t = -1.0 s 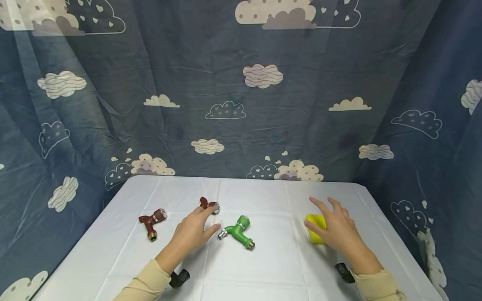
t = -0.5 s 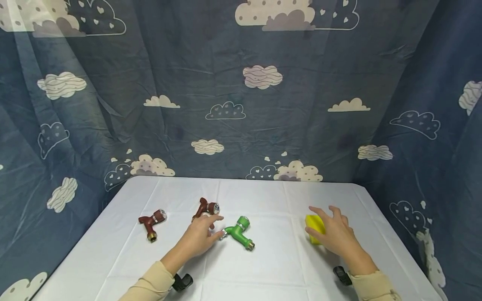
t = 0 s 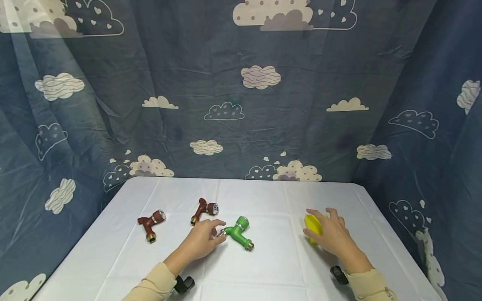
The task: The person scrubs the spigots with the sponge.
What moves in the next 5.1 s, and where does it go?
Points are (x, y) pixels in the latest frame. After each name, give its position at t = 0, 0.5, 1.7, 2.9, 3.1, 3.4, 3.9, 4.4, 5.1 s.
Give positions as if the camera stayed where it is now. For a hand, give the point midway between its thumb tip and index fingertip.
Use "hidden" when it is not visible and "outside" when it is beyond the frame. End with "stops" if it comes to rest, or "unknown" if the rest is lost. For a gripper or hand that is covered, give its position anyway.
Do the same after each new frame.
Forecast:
yellow sponge: (313, 227) (313, 227) (316, 227) (321, 230) (320, 231) (320, 231) (317, 232) (313, 234) (302, 232)
right hand: (312, 219) (312, 221) (315, 219) (320, 215) (320, 215) (321, 214) (318, 216) (314, 218) (302, 220)

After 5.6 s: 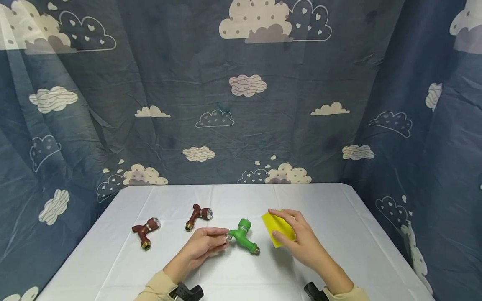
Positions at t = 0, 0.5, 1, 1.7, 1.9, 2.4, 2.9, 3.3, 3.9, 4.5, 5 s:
green spigot: (240, 236) (240, 226) (236, 227) (241, 215) (243, 214) (235, 214) (241, 195) (239, 204) (239, 209) (237, 208) (236, 200)
yellow sponge: (278, 228) (254, 222) (250, 222) (263, 223) (261, 218) (247, 214) (243, 216) (251, 217) (256, 212) (249, 213) (246, 215)
left hand: (235, 234) (245, 226) (243, 224) (235, 218) (237, 218) (239, 217) (234, 212) (236, 211) (239, 217) stops
right hand: (276, 220) (252, 223) (248, 227) (261, 226) (260, 218) (245, 211) (240, 216) (251, 218) (255, 208) (247, 211) (243, 216)

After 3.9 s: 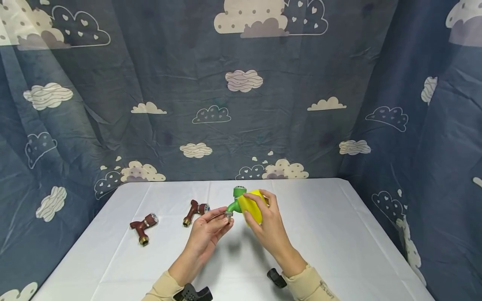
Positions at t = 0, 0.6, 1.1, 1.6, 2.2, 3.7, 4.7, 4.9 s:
green spigot: (236, 205) (234, 204) (233, 196) (231, 197) (231, 194) (236, 209) (242, 226) (235, 192)
yellow sponge: (252, 207) (246, 208) (242, 211) (241, 212) (243, 211) (260, 201) (246, 205) (244, 206)
left hand: (236, 212) (239, 214) (238, 214) (239, 214) (238, 210) (237, 216) (248, 216) (245, 213)
right hand: (251, 203) (243, 207) (240, 212) (239, 213) (240, 215) (266, 192) (248, 204) (245, 210)

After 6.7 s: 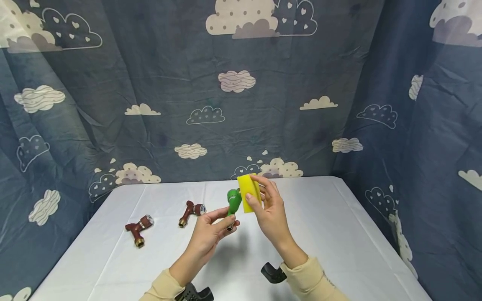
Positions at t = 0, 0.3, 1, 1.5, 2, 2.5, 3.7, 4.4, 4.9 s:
green spigot: (234, 201) (233, 216) (233, 230) (220, 197) (228, 208) (228, 213) (229, 218) (225, 210) (226, 198)
yellow sponge: (249, 193) (240, 196) (232, 203) (238, 205) (247, 202) (245, 203) (242, 205) stops
left hand: (241, 211) (242, 214) (243, 216) (239, 213) (239, 214) (241, 218) (232, 211) (231, 207) (224, 203)
right hand: (254, 185) (244, 190) (233, 203) (238, 206) (246, 201) (245, 203) (243, 207) (242, 210) (244, 212)

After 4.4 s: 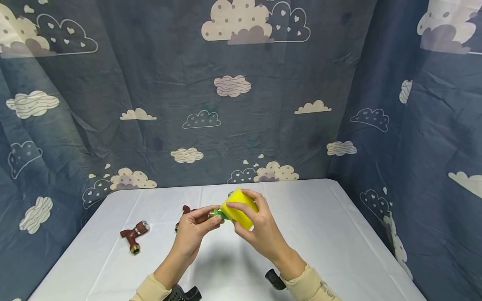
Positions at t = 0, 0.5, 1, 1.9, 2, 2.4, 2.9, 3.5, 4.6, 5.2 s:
green spigot: (222, 214) (222, 202) (222, 197) (223, 208) (223, 210) (233, 230) (234, 248) (232, 243) (238, 239) (236, 254)
yellow sponge: (239, 209) (241, 211) (248, 206) (249, 207) (249, 207) (246, 207) (246, 218) (240, 223) (253, 215) (250, 231)
left hand: (228, 211) (221, 207) (217, 203) (218, 217) (219, 220) (226, 228) (228, 240) (229, 232) (231, 234) (233, 242)
right hand: (239, 214) (241, 215) (250, 201) (259, 196) (258, 197) (255, 197) (251, 208) (241, 228) (258, 205) (249, 225)

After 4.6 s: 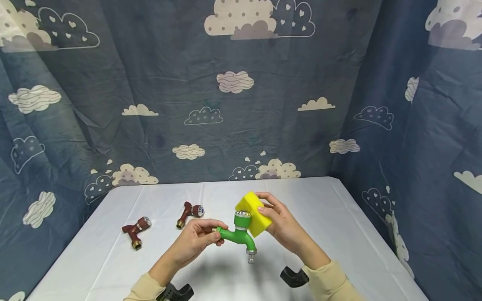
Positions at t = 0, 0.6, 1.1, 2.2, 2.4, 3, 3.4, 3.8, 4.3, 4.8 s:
green spigot: (240, 237) (237, 252) (235, 236) (229, 211) (233, 213) (248, 217) (255, 220) (261, 222) (267, 222) (268, 221)
yellow sponge: (255, 213) (252, 229) (249, 219) (278, 223) (283, 223) (292, 223) stops
left hand: (233, 231) (235, 239) (232, 223) (223, 207) (228, 208) (244, 211) (253, 214) (258, 217) (264, 216) (261, 214)
right hand: (260, 203) (251, 223) (249, 225) (277, 225) (282, 226) (291, 225) stops

